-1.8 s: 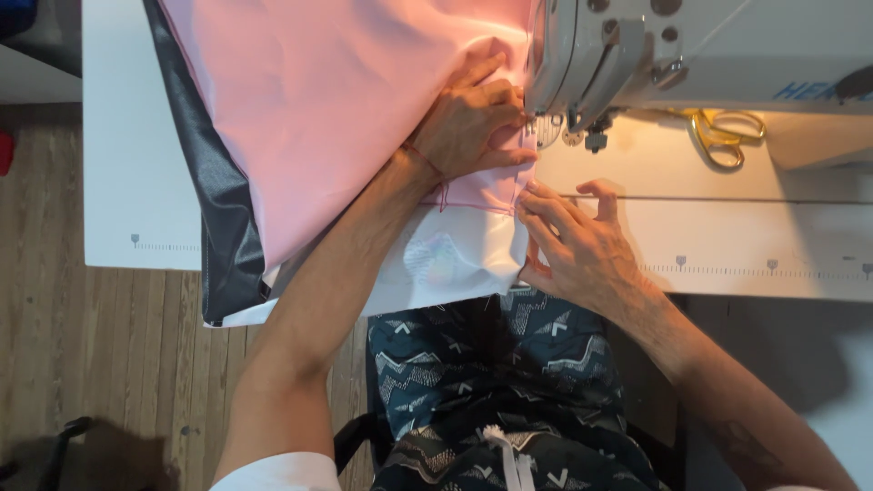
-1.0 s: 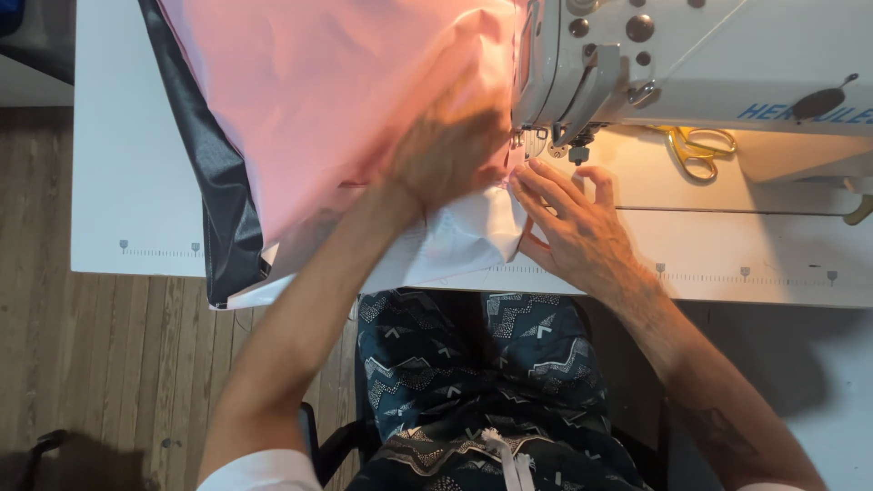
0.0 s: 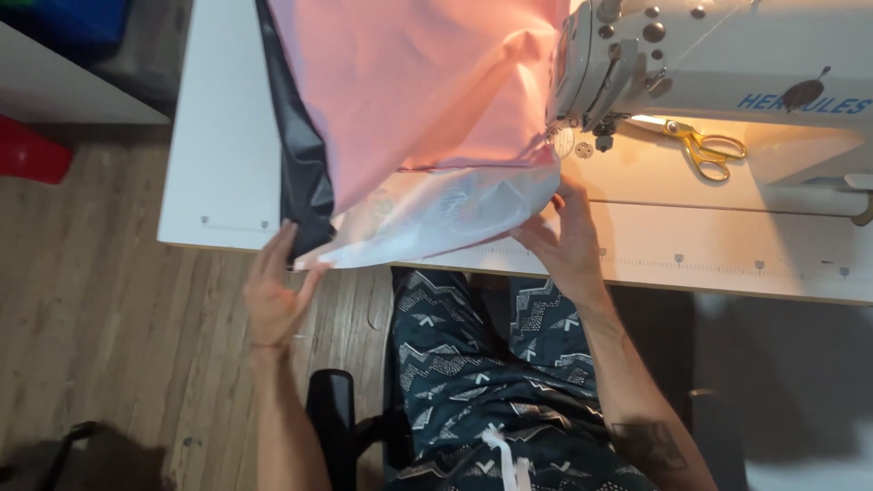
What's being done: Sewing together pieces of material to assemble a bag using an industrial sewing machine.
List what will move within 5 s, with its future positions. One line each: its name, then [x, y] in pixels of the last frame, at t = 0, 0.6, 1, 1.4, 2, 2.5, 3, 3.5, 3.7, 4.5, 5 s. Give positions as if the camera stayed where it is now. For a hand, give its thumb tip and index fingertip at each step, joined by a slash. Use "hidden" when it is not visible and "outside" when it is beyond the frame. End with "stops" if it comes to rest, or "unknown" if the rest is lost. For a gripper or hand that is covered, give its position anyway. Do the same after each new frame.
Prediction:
pink, white and black bag: [409, 116] [435, 116] [406, 136] [404, 141] [417, 140] [417, 138] [423, 128] [424, 132] [425, 140] stops
left hand: [318, 261]/[271, 218] [252, 76]/[264, 103] [487, 215]/[486, 188] [540, 157]/[559, 128] [543, 179]/[567, 145] [543, 183]/[565, 152] [543, 188]/[574, 159] [544, 187]/[570, 160] [544, 189]/[573, 159] stops
right hand: [511, 230]/[537, 181] [553, 242]/[547, 229] [559, 240]/[568, 208] [553, 244]/[564, 207] [569, 207]/[578, 192] [564, 206]/[577, 176] [568, 212]/[586, 178] [564, 213]/[580, 181] [567, 213]/[582, 178] stops

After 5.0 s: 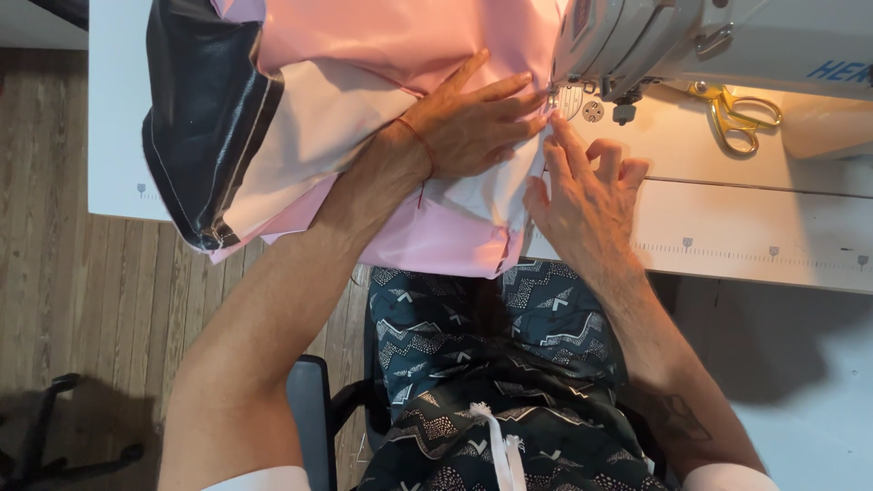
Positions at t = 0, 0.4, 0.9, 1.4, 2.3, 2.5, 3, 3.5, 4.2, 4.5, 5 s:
pink, white and black bag: [355, 95] [350, 95] [353, 90] [360, 74] [369, 55] [371, 47] [356, 74] [357, 91] [356, 78] [360, 74] [363, 70]
left hand: [511, 154]/[545, 114] [514, 148]/[540, 112] [516, 142]/[542, 110] [510, 141]/[537, 113] [523, 135]/[554, 99] [525, 136]/[557, 102] [520, 130]/[551, 86] [522, 127]/[545, 69] [526, 120]/[554, 70] stops
right hand: [536, 185]/[552, 146] [539, 181]/[553, 136] [541, 174]/[554, 129] [541, 172]/[557, 126] [544, 170]/[562, 124] [547, 167]/[568, 120] [545, 159]/[565, 101] [545, 153]/[563, 88] [549, 151]/[570, 86] stops

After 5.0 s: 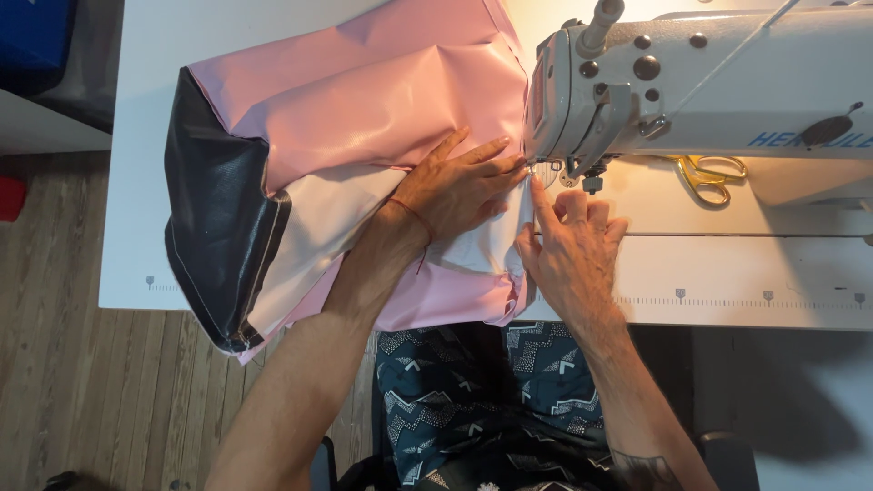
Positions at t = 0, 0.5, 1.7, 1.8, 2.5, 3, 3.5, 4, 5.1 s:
pink, white and black bag: [355, 175] [352, 170] [352, 174] [352, 172] [358, 195] [332, 234] [329, 318] [352, 349] [335, 355]
left hand: [501, 210]/[522, 168] [497, 210]/[519, 170] [494, 222]/[516, 180] [493, 225]/[516, 183] [496, 279]/[507, 208] [283, 409]/[200, 410] [169, 302]/[105, 269] outside [481, 407]/[482, 360]
right hand: [523, 234]/[538, 182] [516, 235]/[533, 184] [512, 244]/[530, 196] [512, 247]/[532, 202] [499, 317]/[519, 284] [493, 388]/[495, 332] [484, 391]/[511, 349] [489, 437]/[520, 370] [503, 395]/[509, 363]

